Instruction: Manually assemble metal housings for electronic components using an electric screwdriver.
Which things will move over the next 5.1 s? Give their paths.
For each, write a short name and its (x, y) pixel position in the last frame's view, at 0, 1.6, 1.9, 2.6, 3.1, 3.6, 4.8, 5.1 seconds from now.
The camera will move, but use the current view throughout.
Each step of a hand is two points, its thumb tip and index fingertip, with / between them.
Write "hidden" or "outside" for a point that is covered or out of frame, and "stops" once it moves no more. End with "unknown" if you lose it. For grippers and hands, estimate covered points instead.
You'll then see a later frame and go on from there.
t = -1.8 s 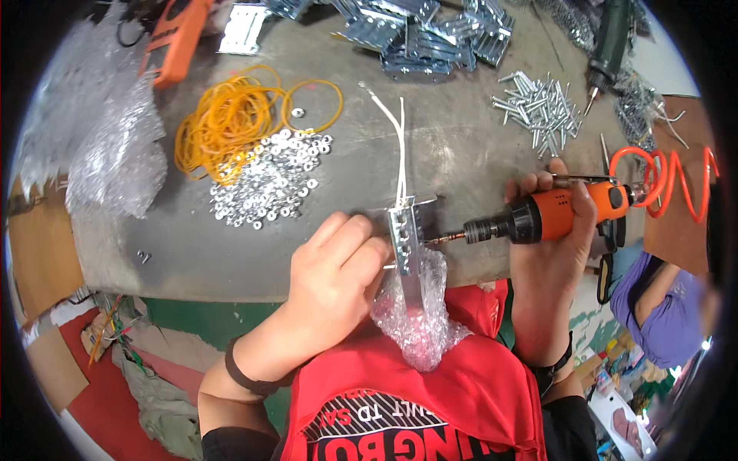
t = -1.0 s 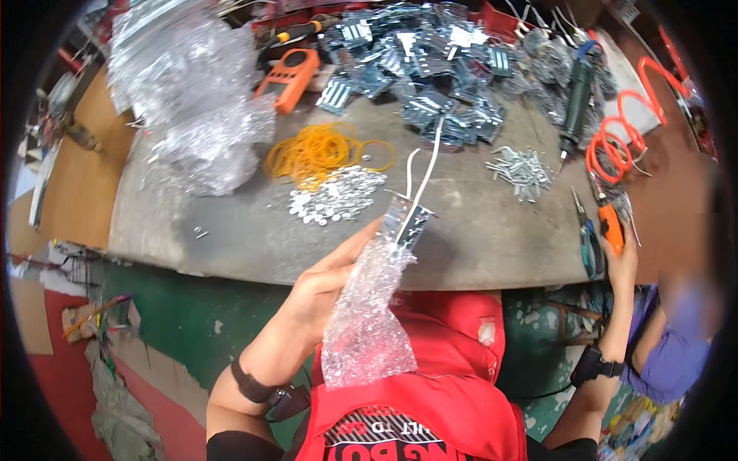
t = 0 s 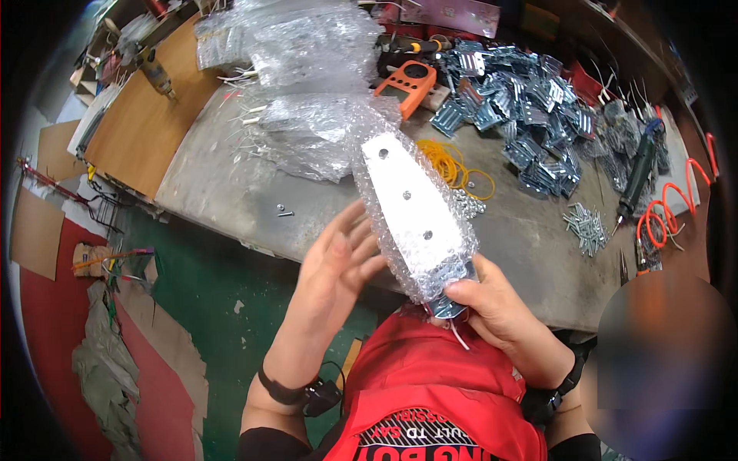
bubble-wrapped heating element with metal housing: (415, 219) (482, 255) (334, 146) (231, 173) (200, 199) (206, 205) stops
yellow rubber band: hidden (492, 215) (384, 277) (244, 178) (223, 187) (207, 194) stops
bubble-wrapped heating element with white wires: hidden hidden hidden hidden hidden (309, 228) (492, 301) (493, 307)
ribbed metal housing plate: hidden hidden hidden hidden hidden hidden (548, 273) (563, 261)
left hand: (337, 231)/(365, 202) (432, 273)/(427, 234) (367, 214)/(374, 169) (251, 179)/(249, 158) (227, 197)/(206, 177) (288, 197)/(300, 150) (514, 261)/(522, 268) (518, 286)/(526, 270)
right hand: (448, 283)/(428, 255) (586, 199)/(566, 164) (465, 333)/(418, 299) (305, 226)/(281, 166) (322, 135)/(317, 105) (342, 276)/(358, 263) (569, 274)/(577, 265) (582, 254)/(587, 251)

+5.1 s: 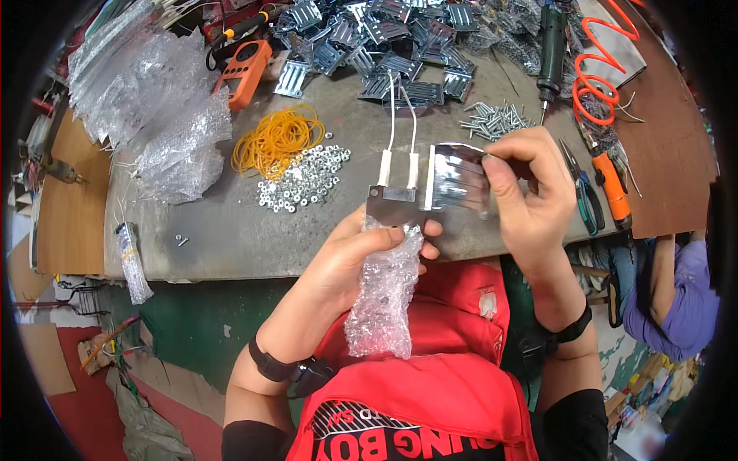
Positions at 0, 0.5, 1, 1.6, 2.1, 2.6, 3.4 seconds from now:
bubble-wrapped heating element with white wires: (386, 263) (397, 258) (381, 243) (392, 249) (400, 256) (408, 265) (428, 229)
ribbed metal housing plate: (458, 179) (407, 186) (381, 177) (394, 171) (398, 178) (407, 174) (425, 161)
small silver screw: hidden hidden (521, 153) (435, 191) (438, 200) hidden hidden
left hand: (403, 231)/(420, 204) (378, 194)/(427, 218) (351, 184)/(408, 201) (365, 179)/(414, 200) (392, 196)/(428, 214) (415, 238)/(432, 216) (367, 106)/(371, 99)
right hand: (481, 161)/(486, 155) (439, 173)/(443, 163) (517, 157)/(526, 150) (457, 192)/(451, 183) (454, 195)/(432, 174) (412, 203)/(390, 191) (421, 237)/(444, 162)

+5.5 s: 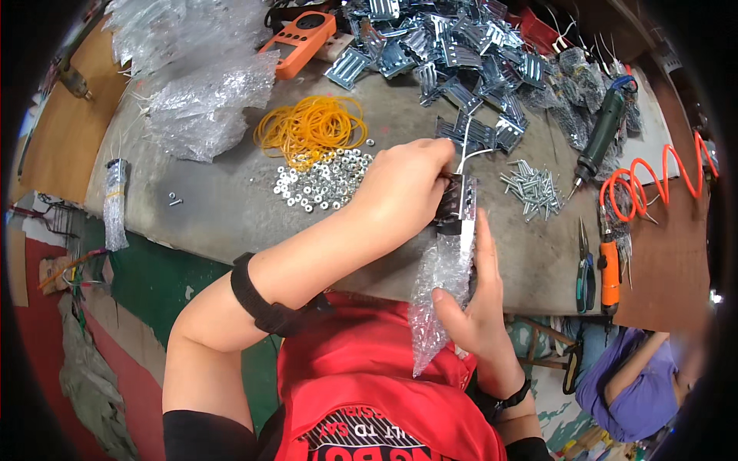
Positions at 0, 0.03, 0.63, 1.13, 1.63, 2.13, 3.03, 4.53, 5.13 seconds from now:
ribbed metal housing plate: (468, 202) (466, 202) (461, 200) (458, 198) (466, 199) (454, 197) (456, 193) stops
ribbed metal housing plate: (449, 205) (448, 206) (441, 203) (436, 200) (440, 204) (434, 196) stops
left hand: (438, 179)/(438, 168) (437, 182)/(438, 170) (421, 178)/(425, 171) (414, 178)/(418, 168) (417, 184)/(426, 176) (420, 171)/(427, 163) (420, 170)/(435, 162) (422, 166)/(435, 160) (425, 176)/(432, 159)
right hand: (447, 289)/(482, 212) (447, 289)/(481, 213) (452, 288)/(482, 212) (443, 280)/(475, 209) (454, 266)/(475, 205) (441, 270)/(467, 208) (438, 269)/(474, 203) (441, 270)/(471, 205) (436, 274)/(469, 206)

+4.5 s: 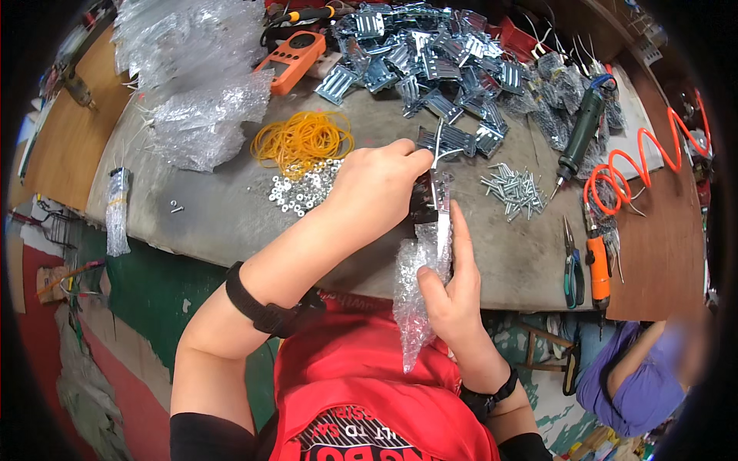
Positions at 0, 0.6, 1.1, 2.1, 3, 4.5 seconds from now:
orange power screwdriver: (597, 270) (597, 270) (597, 270) (609, 271) (518, 239) (517, 238)
bubble-wrapped heating element with white wires: (423, 265) (424, 264) (415, 274) stops
ribbed metal housing plate: (443, 194) (440, 196) (429, 211) (420, 221) stops
ribbed metal housing plate: (424, 198) (423, 199) (419, 209) (409, 221) stops
left hand: (406, 173)/(418, 167) (410, 183)/(416, 167) (415, 265)/(411, 223) (406, 290)/(405, 238) (405, 290)/(403, 235) (324, 249)/(330, 206)
right hand: (427, 269)/(453, 208) (423, 273)/(452, 209) (398, 296)/(440, 223) (621, 269)/(605, 239) (544, 226)/(532, 213) (541, 227)/(529, 202)

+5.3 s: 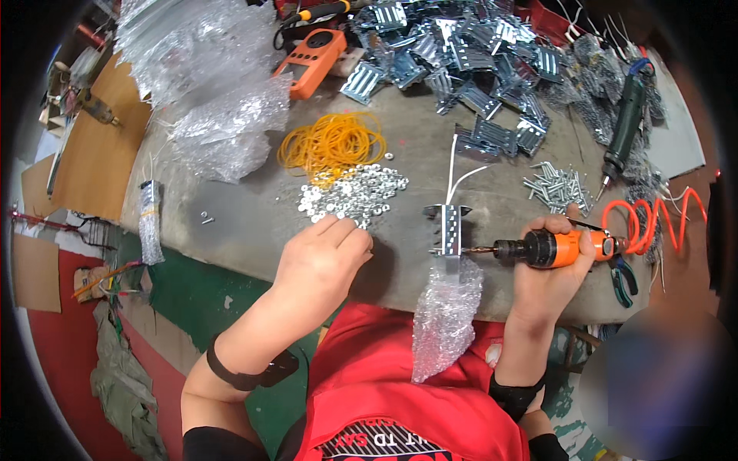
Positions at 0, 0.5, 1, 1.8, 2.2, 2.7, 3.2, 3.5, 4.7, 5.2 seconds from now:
orange power screwdriver: (558, 248) (562, 249) (561, 253) (553, 249) (562, 253) (557, 251) (574, 236) (553, 219) (561, 246) (561, 253)
small silver nut: hidden (435, 250) (437, 255) (420, 255) (433, 255) hidden hidden hidden hidden hidden
teal-handled pliers: (622, 274) (622, 274) (622, 274) (622, 274) (622, 274) (622, 274) (622, 274) (609, 272) (380, 236) (438, 218)
left hand: (361, 256)/(361, 250) (428, 258)/(426, 245) (428, 262)/(427, 253) (414, 259)/(416, 248) (427, 257)/(427, 247) (416, 254)/(419, 245) (590, 313)/(609, 310) (610, 308)/(618, 296) (466, 301)/(445, 107) (498, 273)/(465, 101)
right hand: (588, 232)/(574, 210) (589, 234)/(575, 211) (589, 236)/(577, 220) (587, 237)/(572, 214) (589, 236)/(574, 217) (588, 236)/(576, 211) (569, 218)/(553, 203) (545, 206)/(536, 186) (588, 229)/(573, 209) (592, 244)/(575, 222)

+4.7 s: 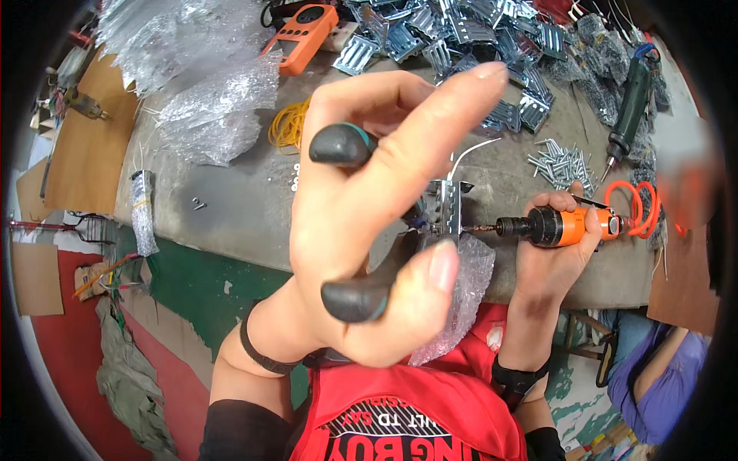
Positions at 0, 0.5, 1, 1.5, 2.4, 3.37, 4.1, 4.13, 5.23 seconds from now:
orange power screwdriver: (565, 226) (566, 234) (567, 240) (569, 237) (577, 243) (575, 246) (570, 247) (569, 246) (576, 246)
bubble-wrapped heating element with white wires: (464, 282) (464, 282) (464, 282) (464, 282) (444, 276) (441, 277) (448, 277) (449, 277) (447, 294)
ribbed metal housing plate: (454, 209) (454, 209) (454, 209) (454, 209) (450, 212) (447, 210) (456, 212) (456, 213) (470, 232)
ribbed metal housing plate: (439, 209) (439, 209) (439, 209) (439, 209) (439, 210) (419, 208) (439, 214) (440, 213) (448, 234)
small silver screw: hidden hidden hidden hidden (452, 229) (473, 224) (452, 229) (453, 229) (440, 253)
teal-handled pliers: (375, 219) (427, 205) (446, 219) (417, 210) (223, 196) stops
left hand: (476, 294)/(445, 71) (511, 260)/(468, 65) (529, 220)/(519, 179) (538, 203)/(373, 21) (452, 288)/(422, 220) (437, 287)/(409, 215) (452, 294)/(424, 221) (452, 294)/(424, 221) (378, 245)/(379, 229)
right hand: (594, 209)/(578, 188) (597, 225)/(580, 201) (598, 230)/(583, 210) (602, 227)/(584, 195) (606, 228)/(591, 205) (606, 233)/(587, 209) (602, 236)/(582, 213) (601, 236)/(582, 213) (597, 226)/(579, 209)

